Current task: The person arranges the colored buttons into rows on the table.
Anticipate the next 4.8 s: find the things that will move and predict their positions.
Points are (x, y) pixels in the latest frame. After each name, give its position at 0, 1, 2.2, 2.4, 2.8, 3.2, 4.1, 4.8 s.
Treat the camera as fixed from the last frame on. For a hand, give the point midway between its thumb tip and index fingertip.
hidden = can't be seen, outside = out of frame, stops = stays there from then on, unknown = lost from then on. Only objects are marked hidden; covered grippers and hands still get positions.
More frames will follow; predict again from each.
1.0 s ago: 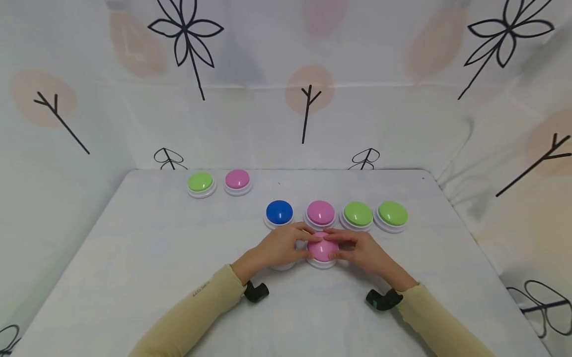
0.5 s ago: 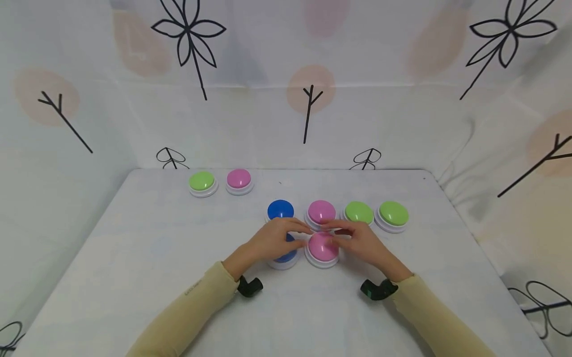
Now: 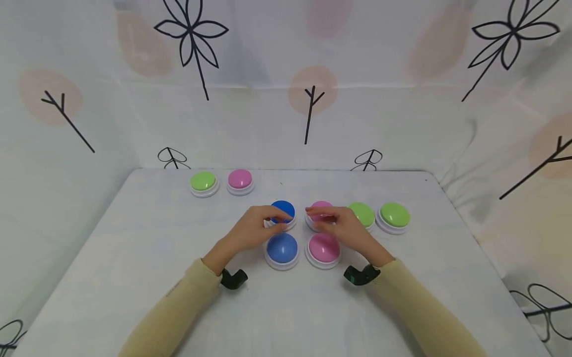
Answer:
pink button with white base: (240, 180) (240, 180) (240, 181) (240, 181) (240, 181) (239, 179) (259, 177) (278, 185)
left hand: (296, 224) (239, 192) (242, 183) (242, 182) (242, 181) (243, 178) (261, 176) (280, 185)
right hand: (318, 220) (271, 187) (255, 182) (255, 181) (257, 179) (255, 178) (274, 178) (295, 187)

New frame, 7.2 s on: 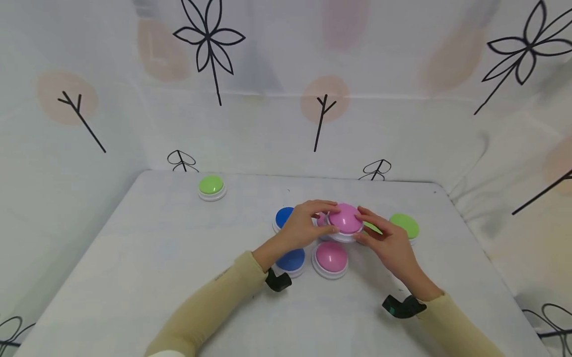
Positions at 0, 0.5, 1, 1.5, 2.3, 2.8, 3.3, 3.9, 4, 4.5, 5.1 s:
pink button with white base: (345, 221) (361, 235) (368, 248) (372, 258) stops
left hand: (349, 220) (365, 234) (373, 246) (377, 256) (375, 259) (375, 260) (375, 260) (375, 258) (374, 257) (365, 240) (314, 211)
right hand: (363, 226) (378, 240) (386, 251) (386, 259) (385, 260) (384, 260) (385, 260) (387, 259) (388, 258) (388, 246) (362, 228)

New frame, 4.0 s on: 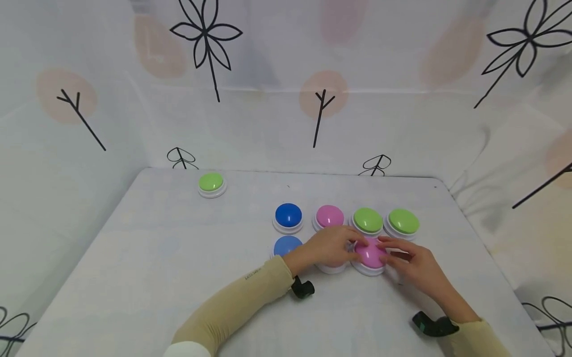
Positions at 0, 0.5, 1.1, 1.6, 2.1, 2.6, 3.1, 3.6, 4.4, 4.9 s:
left hand: (374, 253) (364, 235) (313, 207) (263, 198) (230, 190) (213, 186) (211, 187) (212, 186) (214, 187) (220, 189)
right hand: (388, 253) (388, 241) (361, 224) (339, 211) (312, 194) (284, 186) (255, 185) (234, 187) stops

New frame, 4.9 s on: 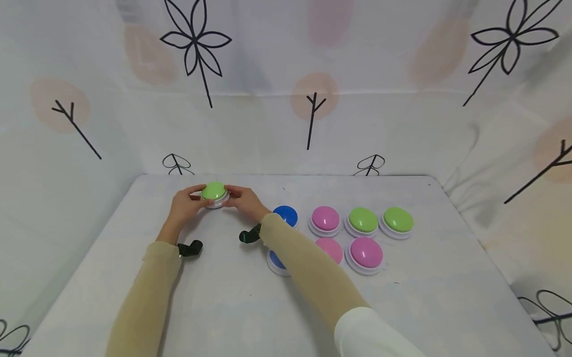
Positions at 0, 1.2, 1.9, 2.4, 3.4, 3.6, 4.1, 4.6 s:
green button with white base: (214, 193) (218, 186) (235, 186) (250, 193) (291, 209) (298, 211) (319, 217) (339, 225)
left hand: (215, 193) (224, 184) (240, 184) (255, 192) (295, 209) (302, 211) (322, 217) (341, 224)
right hand: (230, 194) (233, 184) (250, 183) (266, 190) (307, 207) (315, 209) (336, 215) (358, 223)

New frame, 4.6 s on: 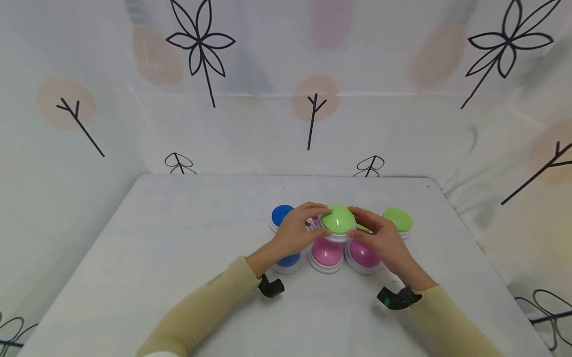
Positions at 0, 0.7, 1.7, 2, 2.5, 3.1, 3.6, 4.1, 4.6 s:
green button with white base: (338, 222) (358, 226) (391, 238) (400, 242) (405, 246) (401, 253) stops
left hand: (340, 223) (359, 227) (391, 237) (400, 241) (407, 245) (404, 249) (406, 254) stops
right hand: (357, 221) (374, 226) (407, 236) (417, 241) (422, 245) (417, 253) stops

